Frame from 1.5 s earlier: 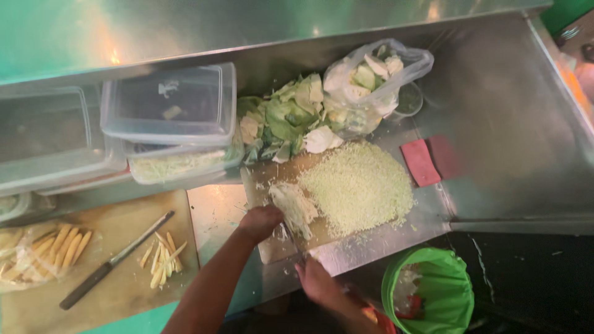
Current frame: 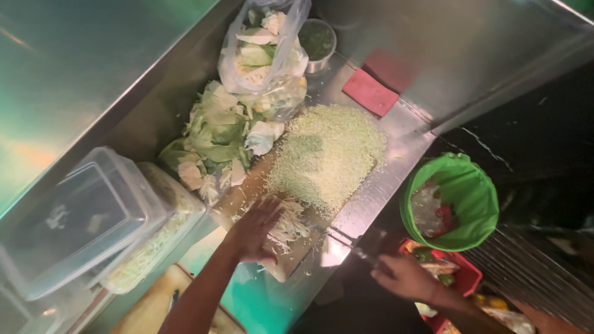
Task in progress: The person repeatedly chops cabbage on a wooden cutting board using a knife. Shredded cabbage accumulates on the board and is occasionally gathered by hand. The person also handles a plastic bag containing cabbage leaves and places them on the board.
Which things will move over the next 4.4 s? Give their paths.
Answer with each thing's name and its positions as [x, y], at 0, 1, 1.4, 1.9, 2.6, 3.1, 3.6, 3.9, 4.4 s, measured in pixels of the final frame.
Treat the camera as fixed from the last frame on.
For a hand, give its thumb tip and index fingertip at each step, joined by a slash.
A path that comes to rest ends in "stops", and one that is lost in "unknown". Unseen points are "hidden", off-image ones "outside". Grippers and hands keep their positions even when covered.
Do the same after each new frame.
wide-bladed chef's knife: [345, 241] [348, 199] [336, 202] [312, 204] [308, 212] [306, 210] [309, 217] stops
bunch of sliced cabbage strips: [284, 223] [292, 216] [292, 224] [295, 214] [296, 215] [296, 217] [297, 219] stops
left hand: [275, 262]/[282, 206] [308, 219]/[275, 213] [309, 229]/[284, 198] [307, 216]/[300, 204] [305, 214]/[299, 205] [306, 221]/[298, 212] [307, 221]/[295, 205] [310, 222]/[291, 206] [304, 224]/[293, 214]
right hand: [373, 273]/[378, 268] [379, 223]/[380, 216] [372, 231]/[376, 222] [335, 229]/[341, 225] [330, 232]/[335, 227] [329, 235]/[335, 231] [327, 236]/[331, 235] [326, 236]/[333, 231] [322, 233]/[330, 231]

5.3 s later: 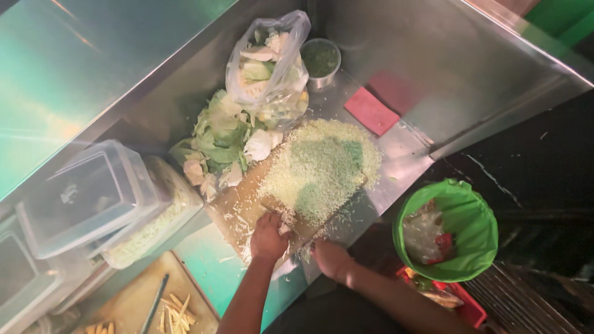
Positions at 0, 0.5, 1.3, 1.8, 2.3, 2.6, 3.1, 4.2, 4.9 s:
wide-bladed chef's knife: [291, 228] [282, 216] [286, 228] [281, 220] [286, 230] [286, 230] [283, 226] [288, 225] [282, 230]
left hand: [290, 234]/[280, 220] [289, 236]/[279, 226] [290, 238]/[280, 224] [289, 243]/[278, 227] [290, 244]/[278, 226] [289, 243]/[279, 228] [287, 241]/[279, 232] [287, 243]/[276, 228] [286, 243]/[280, 237]
right hand: [308, 248]/[315, 245] [309, 244]/[311, 243] [306, 247]/[308, 249] [303, 251]/[297, 246] [300, 247]/[304, 248] [303, 249]/[311, 250] [301, 250]/[307, 251] [304, 250]/[312, 245] [302, 251]/[309, 250]

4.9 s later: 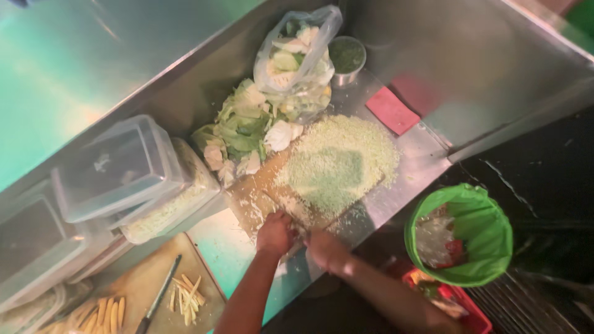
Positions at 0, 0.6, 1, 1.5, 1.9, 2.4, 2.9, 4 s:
wide-bladed chef's knife: [291, 220] [291, 219] [291, 218] [285, 211] [285, 209] [290, 226] [293, 218] [285, 216]

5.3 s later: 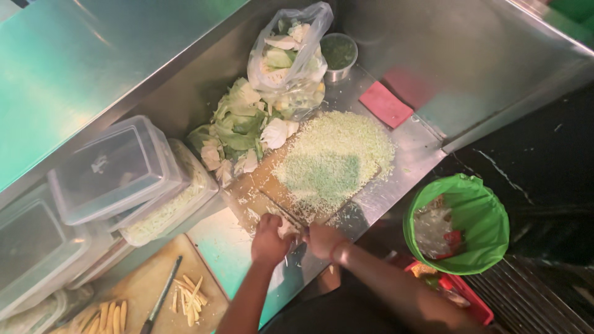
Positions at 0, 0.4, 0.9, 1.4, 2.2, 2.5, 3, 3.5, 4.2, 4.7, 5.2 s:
wide-bladed chef's knife: [289, 217] [282, 217] [283, 220] [285, 226] [277, 215] [281, 215] [286, 225] [301, 217] [299, 215] [295, 213] [282, 218]
left hand: [293, 235]/[281, 224] [291, 234]/[283, 229] [291, 235]/[284, 229] [289, 235]/[283, 231] [287, 236]/[279, 230] [287, 237]/[279, 231] [288, 236]/[281, 230] [288, 241]/[278, 234] [280, 227]/[265, 213] [291, 227]/[258, 208] [291, 237]/[278, 224]
right hand: [305, 237]/[313, 237] [307, 250]/[308, 245] [304, 243]/[306, 236] [302, 242]/[308, 240] [304, 242]/[308, 242] [304, 252]/[308, 249] [300, 245]/[306, 242] [310, 238]/[315, 234] [316, 241]/[324, 237] [308, 238]/[316, 235] [302, 241]/[308, 241]

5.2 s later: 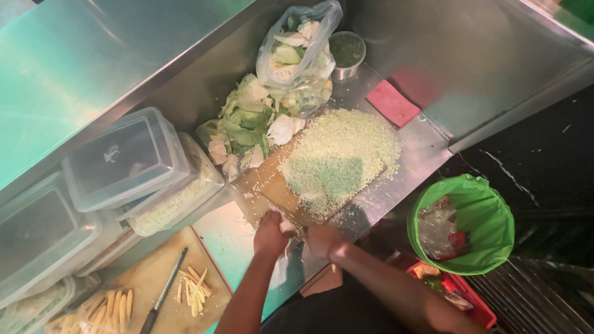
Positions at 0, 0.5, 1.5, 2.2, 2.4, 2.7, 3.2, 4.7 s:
wide-bladed chef's knife: [285, 215] [285, 214] [309, 212] [296, 215] [293, 210] [294, 208] [293, 210] [295, 216]
left hand: [293, 234]/[281, 221] [293, 237]/[280, 221] [295, 227]/[284, 205] [296, 229]/[291, 217] stops
right hand: [304, 238]/[310, 238] [308, 240]/[313, 241] [322, 239]/[332, 238] [311, 237]/[319, 238] [312, 247]/[322, 251] [310, 248]/[316, 247] [308, 239]/[316, 239] [307, 236]/[310, 229]

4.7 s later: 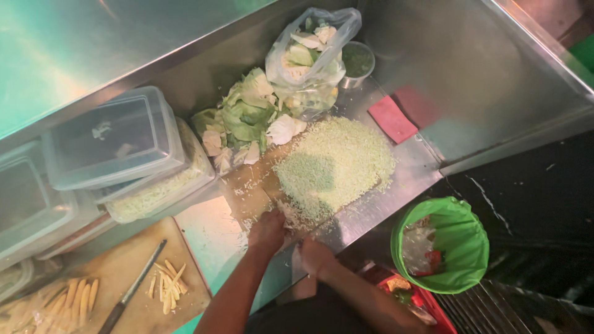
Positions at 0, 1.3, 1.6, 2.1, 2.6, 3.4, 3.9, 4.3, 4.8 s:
left hand: [286, 232]/[285, 223] [283, 228]/[282, 222] [285, 229]/[283, 224] [287, 238]/[282, 226] [283, 235]/[282, 225] [283, 236]/[280, 229] [282, 239]/[278, 232] [277, 239]/[275, 233] [277, 237]/[276, 228]
right hand: [296, 241]/[299, 234] [297, 242]/[301, 239] [295, 240]/[302, 241] [297, 239]/[303, 240] [297, 243]/[299, 233] [296, 251]/[303, 247] [291, 249]/[299, 243] [292, 250]/[301, 248] [294, 256]/[302, 253]

